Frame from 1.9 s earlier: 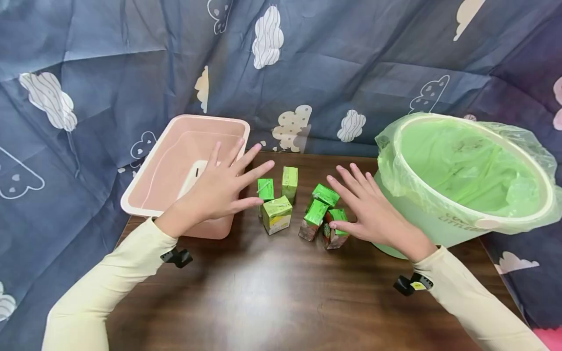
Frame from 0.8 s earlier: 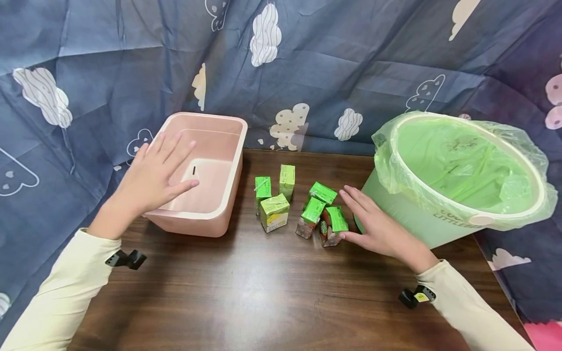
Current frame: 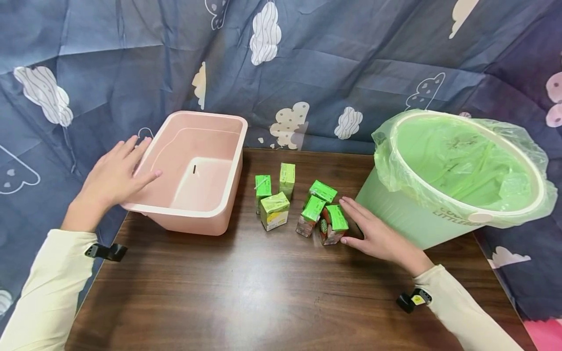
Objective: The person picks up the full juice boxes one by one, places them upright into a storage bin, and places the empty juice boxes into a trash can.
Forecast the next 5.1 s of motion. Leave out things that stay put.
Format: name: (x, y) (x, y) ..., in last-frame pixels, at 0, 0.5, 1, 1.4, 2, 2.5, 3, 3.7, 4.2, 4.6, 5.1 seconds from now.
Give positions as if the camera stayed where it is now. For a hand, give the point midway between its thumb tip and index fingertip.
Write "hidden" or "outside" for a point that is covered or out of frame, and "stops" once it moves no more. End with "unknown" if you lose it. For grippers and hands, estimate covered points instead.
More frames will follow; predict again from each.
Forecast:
green-topped red-brown juice box: (333, 224) (333, 224) (333, 224) (333, 224) (333, 224) (333, 229) (334, 229) (335, 223) (338, 218) (336, 208) (321, 193)
left hand: (164, 155) (154, 158) (153, 163) stops
right hand: (349, 219) (347, 220) (347, 218) (347, 218) (349, 220) (349, 222) (348, 222) (351, 216) (356, 211) (354, 202) (341, 187)

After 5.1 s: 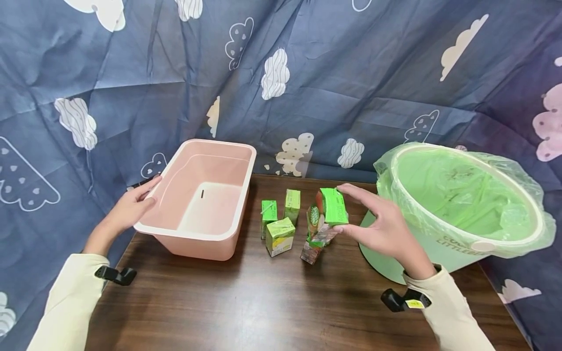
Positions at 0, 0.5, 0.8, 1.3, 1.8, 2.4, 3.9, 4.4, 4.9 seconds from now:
green-topped red-brown juice box: (328, 214) (312, 203) (301, 199) (273, 187) (258, 181) (232, 174) (211, 167) (204, 169) (196, 169)
right hand: (346, 210) (330, 198) (318, 193) (291, 179) (274, 169) (245, 161) (223, 152) (215, 152) (207, 153)

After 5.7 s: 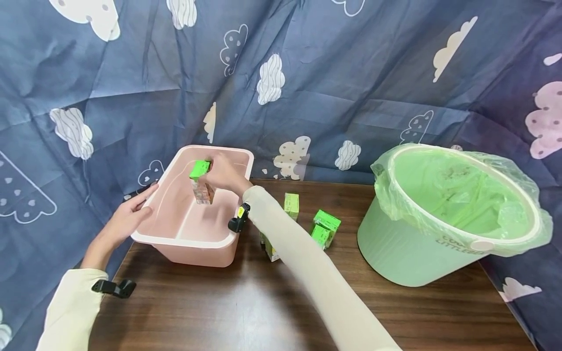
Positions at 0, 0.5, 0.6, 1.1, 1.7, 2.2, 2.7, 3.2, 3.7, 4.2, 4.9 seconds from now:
green-topped red-brown juice box: (202, 182) (202, 183) (201, 183) (203, 186) (203, 192) (207, 197) (210, 199) (207, 196) (209, 197) (217, 198) (220, 199)
left hand: (163, 195) (164, 195) (163, 195) (163, 195) (164, 196) (164, 196) (164, 195) (164, 195) (164, 195) (172, 196) (175, 197)
right hand: (211, 174) (212, 175) (211, 176) (213, 181) (216, 187) (219, 195) (226, 195) (221, 193) (223, 194) (230, 195) (221, 177)

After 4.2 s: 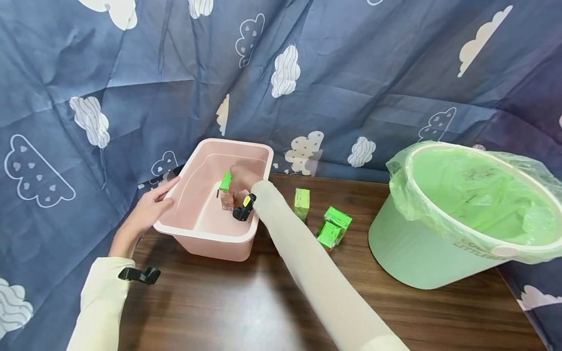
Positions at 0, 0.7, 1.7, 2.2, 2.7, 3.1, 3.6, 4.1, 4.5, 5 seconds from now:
green juice box with bright green top: (337, 221) (337, 221) (337, 221) (337, 221) (337, 221) (337, 221) (337, 222) (338, 223) (344, 212) (341, 190)
right hand: (241, 189) (233, 171) (302, 168) (344, 188) (359, 214) (358, 226) (354, 223) (356, 223) (365, 211) (366, 190)

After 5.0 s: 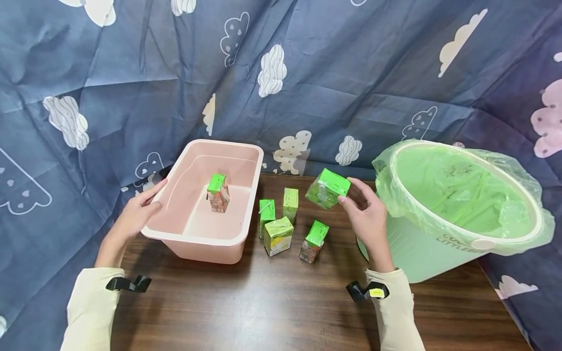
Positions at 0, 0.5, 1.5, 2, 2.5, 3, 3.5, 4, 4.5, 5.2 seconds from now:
green juice box with bright green top: (328, 189) (301, 171) (247, 142) (212, 145) (192, 182) (185, 198) (187, 210) (190, 216) stops
right hand: (351, 189) (331, 172) (270, 137) (232, 137) (205, 170) (198, 185) (202, 197) (204, 206) (211, 206) (204, 207)

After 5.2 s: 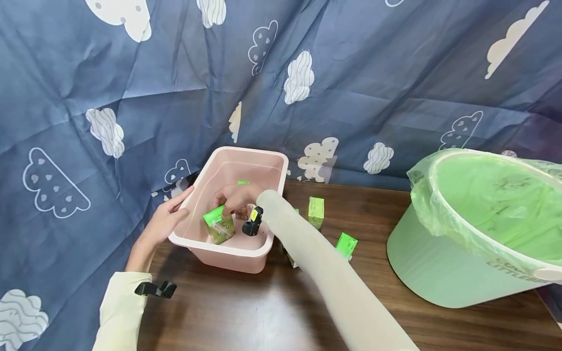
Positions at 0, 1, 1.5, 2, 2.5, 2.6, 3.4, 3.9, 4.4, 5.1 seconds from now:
right hand: (229, 214) (252, 165) (310, 179) (356, 204) (364, 236) (363, 239) (355, 248) (355, 248) (356, 248) (369, 232)

